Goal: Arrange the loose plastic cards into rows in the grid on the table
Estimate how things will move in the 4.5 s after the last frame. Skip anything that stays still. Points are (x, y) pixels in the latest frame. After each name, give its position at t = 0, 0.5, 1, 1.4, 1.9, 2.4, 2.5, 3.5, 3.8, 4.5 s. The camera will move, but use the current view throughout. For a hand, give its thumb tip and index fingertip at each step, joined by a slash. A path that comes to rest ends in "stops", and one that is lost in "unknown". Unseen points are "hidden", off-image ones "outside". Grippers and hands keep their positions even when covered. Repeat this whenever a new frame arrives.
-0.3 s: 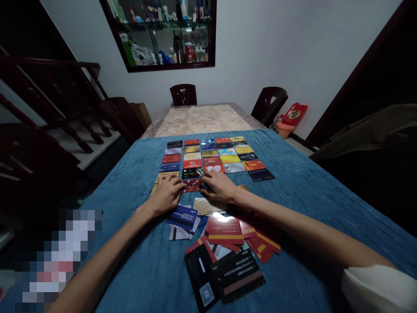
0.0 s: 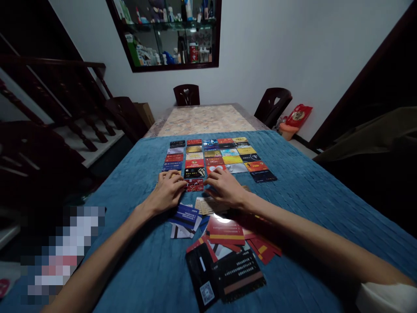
blue card with white text: (185, 216) (185, 216) (185, 216) (180, 218) (181, 218) (181, 221) (180, 220) (184, 205) (186, 202) (187, 194)
left hand: (184, 188)/(190, 186) (183, 208)/(192, 201) (171, 223)/(181, 210) (167, 226)/(178, 214) (169, 226)/(179, 220) (168, 226)/(172, 227) (168, 225)/(172, 226) (175, 204)/(182, 208) (174, 202)/(183, 200) (175, 193)/(185, 190)
right hand: (205, 191)/(204, 187) (196, 215)/(197, 205) (184, 234)/(191, 214) (186, 233)/(191, 218) (190, 236)/(192, 218) (190, 232)/(195, 221) (191, 231)/(195, 220) (200, 204)/(192, 202) (200, 201)/(190, 194) (199, 193)/(190, 187)

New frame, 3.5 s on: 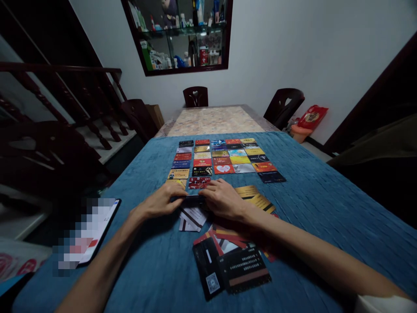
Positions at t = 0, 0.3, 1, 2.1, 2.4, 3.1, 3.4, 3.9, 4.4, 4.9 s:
blue card with white text: (193, 199) (194, 196) (196, 188) (199, 177) (189, 165) (179, 160) stops
left hand: (184, 198)/(190, 203) (183, 197)/(191, 195) (184, 188)/(193, 186) (189, 185)/(193, 170) (179, 174)/(184, 160) (172, 167)/(177, 160) (173, 168)/(178, 163) stops
right hand: (207, 200)/(200, 198) (207, 197)/(198, 190) (206, 189)/(198, 183) (207, 183)/(202, 171) (200, 173)/(195, 162) (189, 165)/(184, 158) (189, 167)/(186, 162) stops

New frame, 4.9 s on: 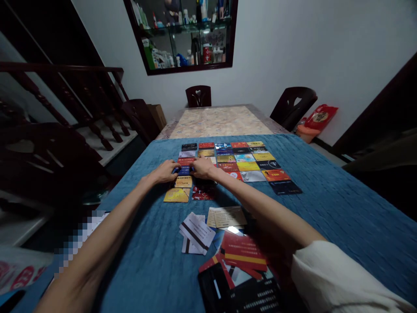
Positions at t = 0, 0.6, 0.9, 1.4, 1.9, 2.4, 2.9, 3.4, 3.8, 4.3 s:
black card with cream back: (227, 217) (227, 217) (227, 217) (227, 217) (230, 216) (230, 217) (232, 216) (228, 206) (226, 203) (230, 202)
left hand: (176, 174)/(181, 168) (185, 173)/(188, 173) (201, 186)/(203, 185) (221, 213)/(227, 206) (221, 225)/(225, 220) (221, 226)/(225, 220) (223, 223)/(226, 224) (211, 207)/(221, 202) stops
right hand: (191, 173)/(190, 169) (207, 172)/(205, 171) (223, 184)/(220, 183) (236, 213)/(230, 205) (241, 229)/(235, 216) (242, 227)/(237, 220) (243, 223)/(242, 225) (239, 206)/(233, 206) (243, 204)/(231, 199) (241, 201)/(239, 203)

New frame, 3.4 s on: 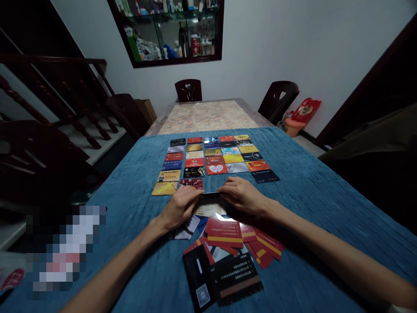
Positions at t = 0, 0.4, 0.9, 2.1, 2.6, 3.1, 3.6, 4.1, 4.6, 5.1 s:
black card with cream back: (210, 196) (209, 193) (212, 191) (211, 191) (210, 191) (210, 188) (209, 186) (207, 183) (197, 170) (194, 171)
left hand: (196, 197)/(205, 193) (196, 196)/(205, 190) (196, 198)/(206, 192) (204, 196)/(208, 195) (199, 197)/(208, 183) (199, 195)/(205, 183) (198, 192)/(202, 179) (195, 191)/(200, 172) (186, 176)/(191, 166) (186, 177)/(190, 171)
right hand: (221, 195)/(217, 196) (226, 193)/(215, 190) (224, 191)/(222, 193) (217, 189)/(211, 187) (220, 188)/(212, 185) (217, 192)/(212, 180) (220, 188)/(214, 179) (216, 189)/(211, 175) (205, 177)/(202, 162) (203, 176)/(201, 167)

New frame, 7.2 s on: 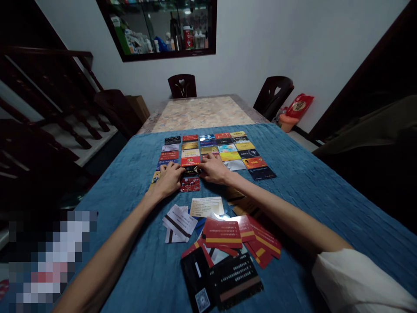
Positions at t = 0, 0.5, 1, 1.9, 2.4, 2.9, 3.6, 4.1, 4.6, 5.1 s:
red card with gold stripe: (223, 233) (223, 233) (223, 233) (227, 223) (229, 216) (231, 215) (229, 198) stops
left hand: (180, 176)/(187, 173) (187, 174)/(191, 173) (208, 194)/(212, 193) (222, 223)/(227, 218) (223, 226)/(227, 215) (224, 220)/(225, 218) (214, 202)/(226, 193) stops
right hand: (201, 175)/(199, 172) (211, 177)/(207, 175) (227, 224)/(222, 210) (234, 228)/(225, 214) (238, 229)/(227, 210) (237, 222)/(230, 210) (241, 201)/(229, 193) (241, 201)/(229, 192) (240, 202)/(228, 189) (241, 202)/(227, 189)

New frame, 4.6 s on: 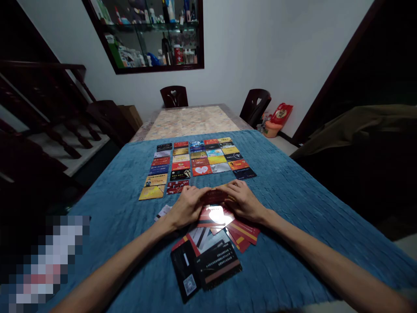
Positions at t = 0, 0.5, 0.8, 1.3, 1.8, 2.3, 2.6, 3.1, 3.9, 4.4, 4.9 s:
red card with gold stripe: (214, 196) (214, 197) (213, 197) (211, 194) (199, 188) (177, 168) (165, 162) (159, 159) (161, 163) stops
left hand: (202, 202)/(213, 191) (200, 202)/(213, 191) (197, 202)/(210, 189) (198, 201)/(207, 186) (187, 199)/(194, 179) (167, 177)/(171, 162) (155, 170)/(160, 160) (151, 166)/(154, 161) (152, 169)/(156, 168) stops
right hand: (225, 199)/(213, 188) (225, 200)/(213, 188) (224, 200)/(214, 188) (220, 197)/(214, 185) (209, 192)/(203, 180) (187, 175)/(182, 161) (175, 166)/(170, 157) (166, 163)/(164, 156) (168, 164)/(168, 163) (170, 162)/(168, 164) (172, 162)/(168, 159)

